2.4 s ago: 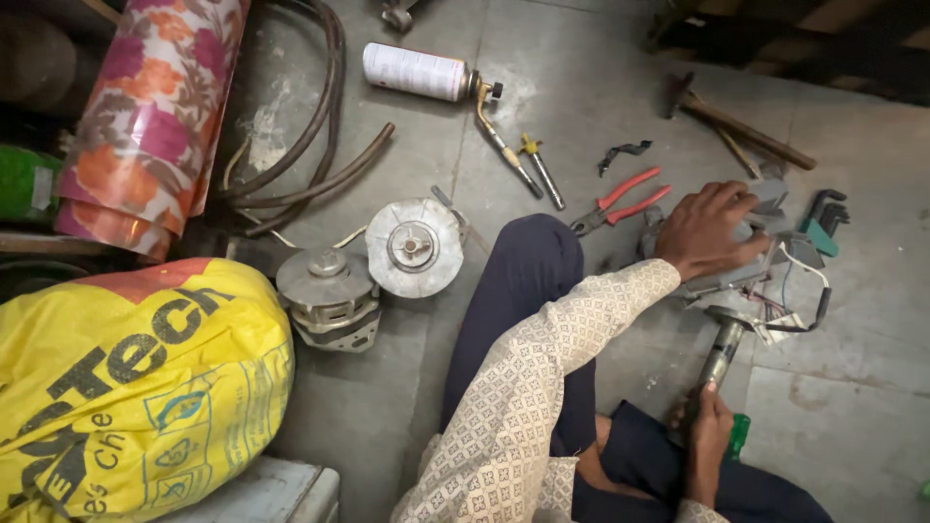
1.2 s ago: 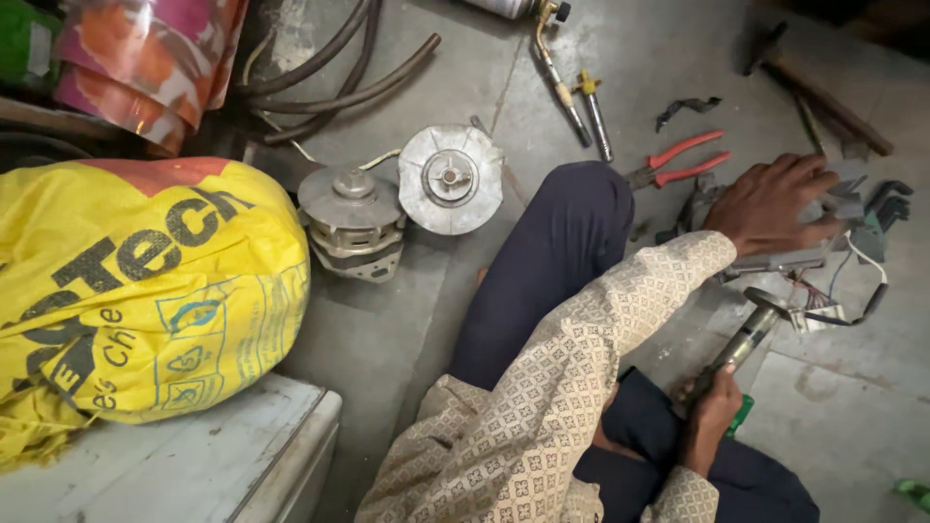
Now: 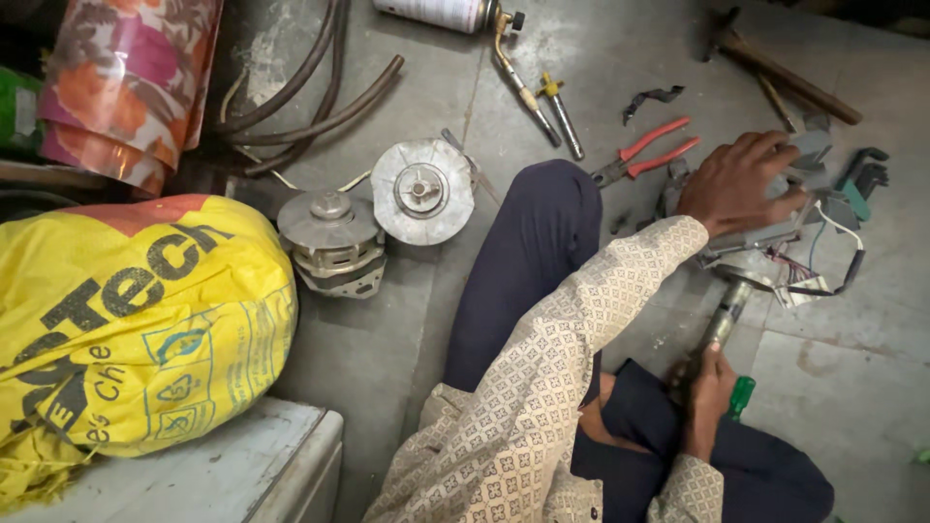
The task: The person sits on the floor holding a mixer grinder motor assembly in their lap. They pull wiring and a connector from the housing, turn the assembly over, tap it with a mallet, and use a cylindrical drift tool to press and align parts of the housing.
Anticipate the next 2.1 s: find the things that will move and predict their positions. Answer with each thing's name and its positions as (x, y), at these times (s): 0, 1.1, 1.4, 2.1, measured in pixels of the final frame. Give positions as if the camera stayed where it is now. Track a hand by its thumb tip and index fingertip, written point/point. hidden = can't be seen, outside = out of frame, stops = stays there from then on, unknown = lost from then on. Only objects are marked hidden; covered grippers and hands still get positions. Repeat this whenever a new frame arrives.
left hand: (806, 198)/(800, 146) (792, 195)/(788, 157) (790, 191)/(786, 154) (776, 187)/(779, 156)
right hand: (717, 342)/(692, 356) (712, 344)/(689, 358) (707, 342)/(686, 356) (697, 346)/(681, 349)

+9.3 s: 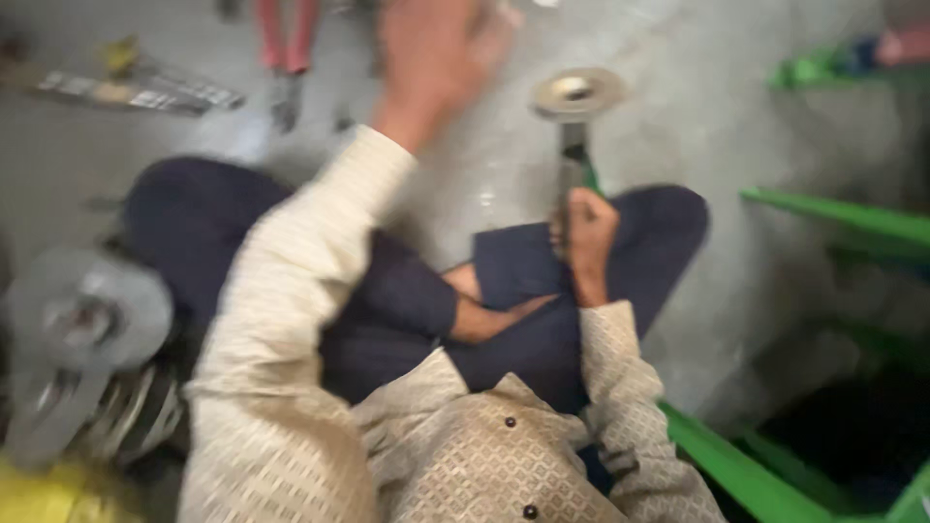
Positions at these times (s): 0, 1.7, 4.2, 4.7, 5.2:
flanged metal drift tool: (574, 150) hidden (521, 82) stops
right hand: (576, 191)/(564, 211) outside (500, 124)/(512, 122) (503, 116)/(517, 116) (512, 113)/(515, 128)

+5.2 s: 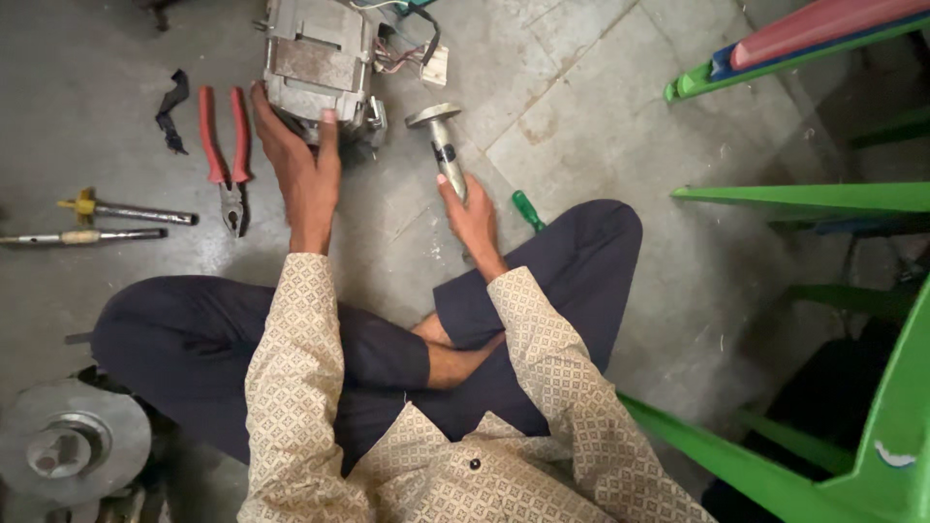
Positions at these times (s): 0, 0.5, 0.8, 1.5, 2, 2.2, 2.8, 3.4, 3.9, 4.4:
left hand: (336, 116)/(253, 85) (335, 121)/(257, 89) (343, 123)/(256, 91) (365, 133)/(255, 91) (364, 132)/(249, 76) (363, 137)/(245, 74) (339, 140)/(250, 99) (333, 142)/(277, 122) (328, 150)/(297, 150) (330, 160)/(307, 151)
right hand: (439, 176)/(448, 187) (435, 182)/(445, 188) (435, 186)/(446, 190) (435, 187)/(448, 194) (429, 181)/(447, 176) (429, 176)/(449, 168) (429, 177)/(445, 176) (427, 175)/(445, 172) (431, 178)/(445, 177) (437, 181)/(451, 181)

